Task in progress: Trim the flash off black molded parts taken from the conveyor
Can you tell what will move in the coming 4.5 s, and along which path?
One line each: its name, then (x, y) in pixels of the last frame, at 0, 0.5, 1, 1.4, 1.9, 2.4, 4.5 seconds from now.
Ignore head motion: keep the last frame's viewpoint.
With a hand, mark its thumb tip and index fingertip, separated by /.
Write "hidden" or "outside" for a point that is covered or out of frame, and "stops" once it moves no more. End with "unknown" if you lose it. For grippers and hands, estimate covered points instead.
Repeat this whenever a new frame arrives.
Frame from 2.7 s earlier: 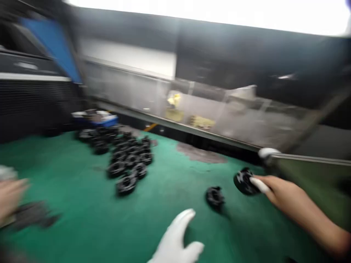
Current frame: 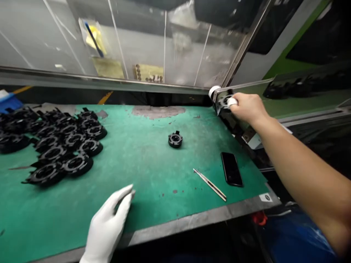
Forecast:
black round molded part: (225, 102) (160, 199) (165, 190) (168, 194) (166, 194) (163, 197) (149, 201)
slim metal trimming knife: (210, 185) (210, 185) (210, 185) (203, 181) (167, 192) (172, 187) (177, 161)
left hand: (132, 196)/(132, 186) (163, 208)/(156, 185) (173, 196)/(159, 171) (178, 200)/(164, 177) (175, 202)/(161, 179) (167, 208)/(163, 181) (154, 208)/(145, 180)
right hand: (223, 114)/(221, 115) (176, 150)/(173, 139) (205, 160)/(200, 149) (210, 188)/(204, 182) (188, 202)/(178, 193) (194, 190)/(186, 183) (190, 163)/(184, 158)

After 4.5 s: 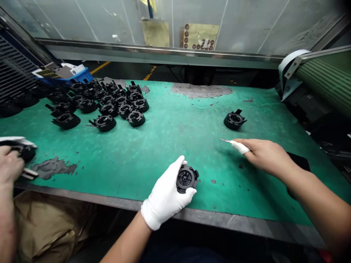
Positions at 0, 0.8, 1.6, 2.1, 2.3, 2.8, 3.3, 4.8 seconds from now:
black round molded part: (186, 178) (194, 180) stops
slim metal trimming knife: (234, 143) (211, 180) (209, 181) (210, 179) (211, 180) (211, 175) (207, 182) (210, 185)
left hand: (191, 188)/(184, 156) (203, 194)/(192, 160) (202, 189)/(192, 160) (203, 187)/(191, 161) (203, 188)/(192, 160) (203, 191)/(196, 160) (210, 196)/(187, 159) (212, 191)/(190, 160)
right hand: (239, 150)/(228, 143) (224, 183)/(210, 175) (227, 184)/(210, 174) (228, 189)/(212, 174) (226, 184)/(210, 176) (227, 183)/(213, 172) (218, 187)/(207, 180) (221, 194)/(213, 195)

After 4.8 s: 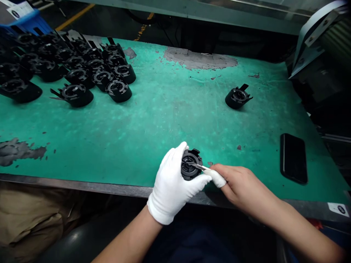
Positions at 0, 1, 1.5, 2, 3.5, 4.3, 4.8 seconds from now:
slim metal trimming knife: (206, 169) (210, 173) (210, 161) (209, 158) (212, 176) (216, 164) (216, 175)
left hand: (210, 177)/(186, 144) (210, 179)/(187, 144) (209, 179)/(188, 144) (209, 178)/(189, 145) (209, 177)/(188, 145) (210, 180)/(195, 150) (213, 180)/(196, 153)
right hand: (218, 179)/(209, 179) (224, 179)/(221, 183) (224, 165)/(210, 159) (225, 164)/(209, 157) (223, 188)/(206, 178) (227, 175)/(212, 167) (229, 184)/(213, 173)

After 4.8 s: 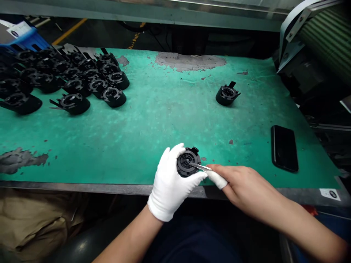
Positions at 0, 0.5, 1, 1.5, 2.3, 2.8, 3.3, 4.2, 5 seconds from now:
slim metal trimming knife: (207, 169) (200, 146) (209, 162) (211, 171) (206, 164) (212, 168) (218, 167) (215, 164) (210, 171)
left hand: (203, 173)/(186, 150) (202, 206)/(179, 173) (205, 178)/(190, 150) (209, 176)/(190, 153) (206, 175)/(189, 154) (210, 173)/(191, 157) (209, 176)/(194, 154) (210, 176)/(195, 150) (214, 178)/(197, 153)
right hand: (219, 176)/(205, 168) (207, 160)/(196, 149) (224, 172)/(208, 162) (222, 183)/(209, 171) (219, 169)/(207, 159) (223, 175)/(212, 166) (228, 175)/(217, 167) (229, 172)/(214, 164) (226, 180)/(208, 171)

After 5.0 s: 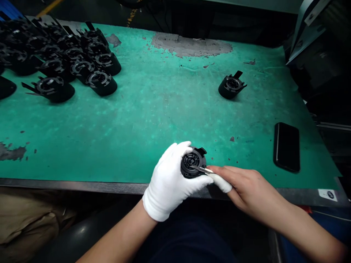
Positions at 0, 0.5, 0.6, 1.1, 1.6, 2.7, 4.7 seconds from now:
black round molded part: (192, 163) (195, 164) (189, 150) (189, 151) (191, 150) (193, 158) (197, 158)
slim metal trimming knife: (209, 171) (212, 176) (228, 166) (210, 148) (207, 147) (215, 160) hidden
left hand: (213, 180)/(196, 152) (203, 176)/(197, 141) (189, 160)/(184, 128) (198, 163)/(188, 129) (202, 162)/(189, 131) (201, 174)/(194, 136) (200, 178)/(205, 142)
right hand: (225, 182)/(206, 171) (233, 182)/(213, 177) (242, 175)/(222, 168) (223, 153)/(208, 147) (223, 152)/(208, 144) (229, 170)/(214, 161) unknown

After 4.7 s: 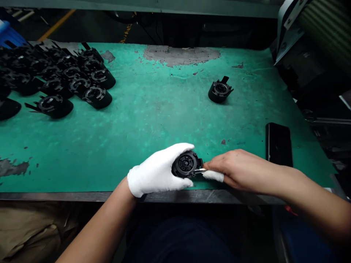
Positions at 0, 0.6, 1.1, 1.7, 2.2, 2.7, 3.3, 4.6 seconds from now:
black round molded part: (186, 164) (182, 166) (181, 166) (168, 164) (172, 160) (172, 162) (172, 162) (177, 201)
slim metal trimming knife: hidden (195, 194) (183, 196) (211, 169) (200, 152) (196, 163) (196, 157) (187, 206)
left hand: (191, 184)/(193, 148) (190, 175)/(177, 153) (191, 174)/(175, 151) (167, 176)/(151, 143) (183, 171)/(168, 143) (182, 171)/(169, 144) (183, 171)/(169, 144) (176, 211)/(173, 188)

